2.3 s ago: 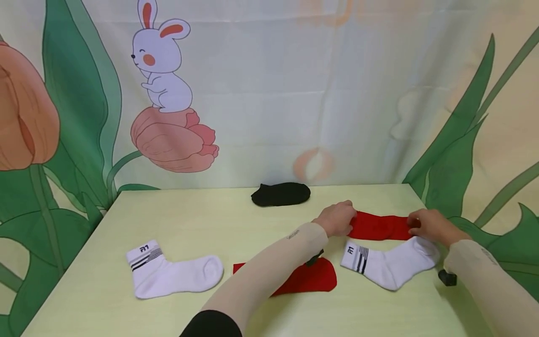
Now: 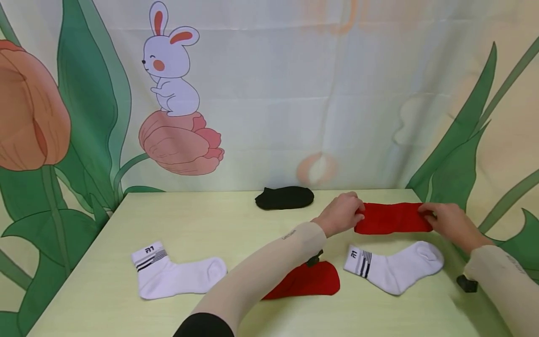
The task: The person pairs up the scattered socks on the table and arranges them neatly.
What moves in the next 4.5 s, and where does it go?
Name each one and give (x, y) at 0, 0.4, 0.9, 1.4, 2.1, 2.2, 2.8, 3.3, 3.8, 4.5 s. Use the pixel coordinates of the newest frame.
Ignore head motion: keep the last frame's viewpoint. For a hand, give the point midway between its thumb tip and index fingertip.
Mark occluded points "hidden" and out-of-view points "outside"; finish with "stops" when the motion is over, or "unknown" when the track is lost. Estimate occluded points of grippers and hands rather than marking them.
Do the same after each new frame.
red sock: (393, 218) (392, 217) (394, 217) (394, 218) (390, 220) (390, 220) (387, 220) (382, 222) (375, 222) (365, 225)
left hand: (346, 210) (345, 207) (346, 207) (345, 209) (342, 211) (342, 212) (339, 212) (333, 213) (324, 214) (315, 216)
right hand: (399, 210) (400, 209) (402, 209) (403, 211) (400, 211) (400, 211) (397, 211) (394, 212) (388, 214) (380, 216)

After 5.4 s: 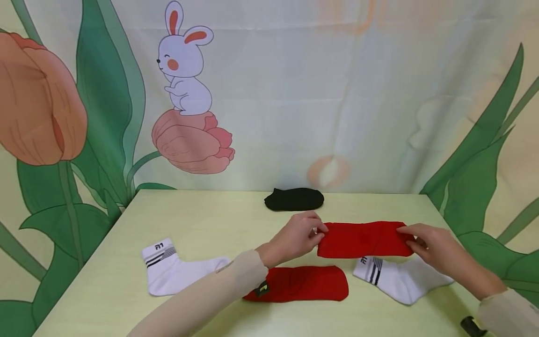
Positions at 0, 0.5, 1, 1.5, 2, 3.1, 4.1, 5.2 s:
red sock: (364, 240) (353, 245) (343, 247) (330, 250) (315, 257) (293, 274) (293, 283) (293, 284)
left hand: (313, 228) (303, 233) (294, 235) (283, 236) (270, 242) (249, 257) (250, 265) (251, 267)
right hand: (382, 231) (373, 236) (364, 238) (351, 241) (339, 246) (319, 261) (319, 269) (320, 275)

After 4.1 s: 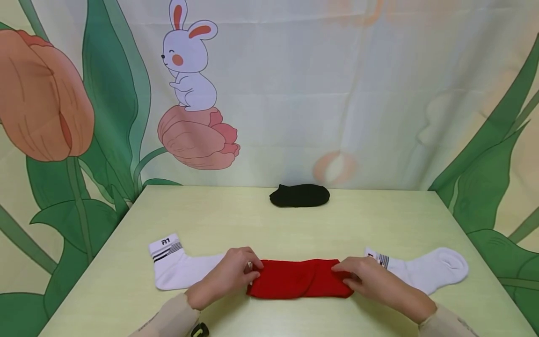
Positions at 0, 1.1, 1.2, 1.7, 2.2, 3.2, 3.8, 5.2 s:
red sock: (299, 278) (299, 279) (299, 279) (299, 280) (301, 280) (300, 280) (300, 277) (302, 253)
left hand: (256, 260) (257, 262) (257, 262) (257, 260) (263, 261) (266, 272) (266, 272) (269, 255)
right hand: (325, 265) (325, 270) (326, 270) (325, 270) (323, 265) (316, 277) (317, 274) (317, 256)

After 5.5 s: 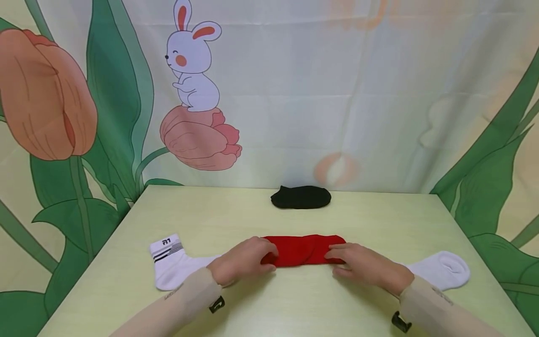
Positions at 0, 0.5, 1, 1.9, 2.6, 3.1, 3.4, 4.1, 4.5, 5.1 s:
red sock: (302, 250) (302, 241) (302, 235) (302, 224) (301, 217) stops
left hand: (270, 254) (271, 247) (272, 241) (274, 230) (273, 224) (273, 222) (274, 222) (274, 223) (274, 220) (266, 213)
right hand: (317, 255) (316, 247) (316, 241) (314, 229) (313, 223) (313, 220) (313, 219) (313, 219) (311, 218) (304, 217)

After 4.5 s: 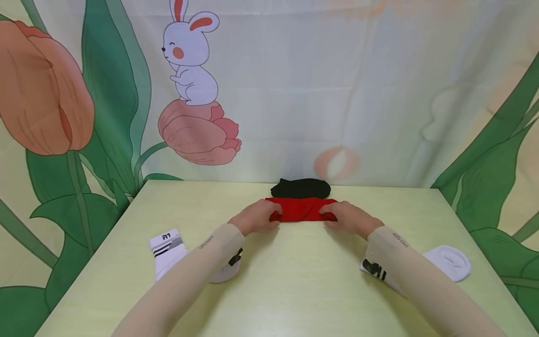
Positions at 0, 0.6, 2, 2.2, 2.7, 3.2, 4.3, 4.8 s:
left hand: (274, 215) (266, 208) (219, 218) (210, 220) (192, 224) (185, 230) (183, 238) (184, 238)
right hand: (311, 214) (305, 212) (273, 225) (267, 227) (254, 233) (240, 239) (228, 256) (228, 257)

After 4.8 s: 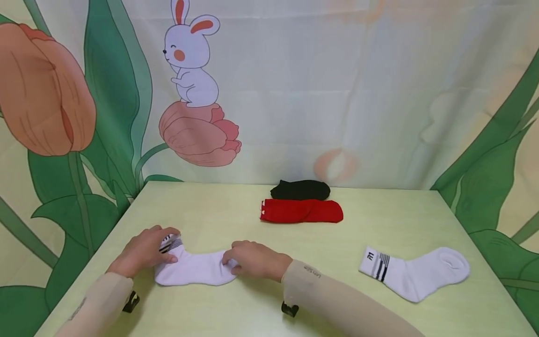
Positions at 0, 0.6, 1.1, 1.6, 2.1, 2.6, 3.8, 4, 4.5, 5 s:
white sock with black stripes: (190, 268) (189, 268) (190, 267) (189, 269) (188, 271) (193, 263) (220, 264) (226, 263) (243, 258) (261, 255)
left hand: (183, 239) (183, 240) (184, 238) (178, 233) (170, 230) (172, 228) (193, 227) (197, 227) (209, 225) (225, 224)
right hand: (228, 258) (227, 258) (229, 258) (229, 257) (229, 251) (236, 246) (261, 245) (267, 243) (280, 241) (297, 237)

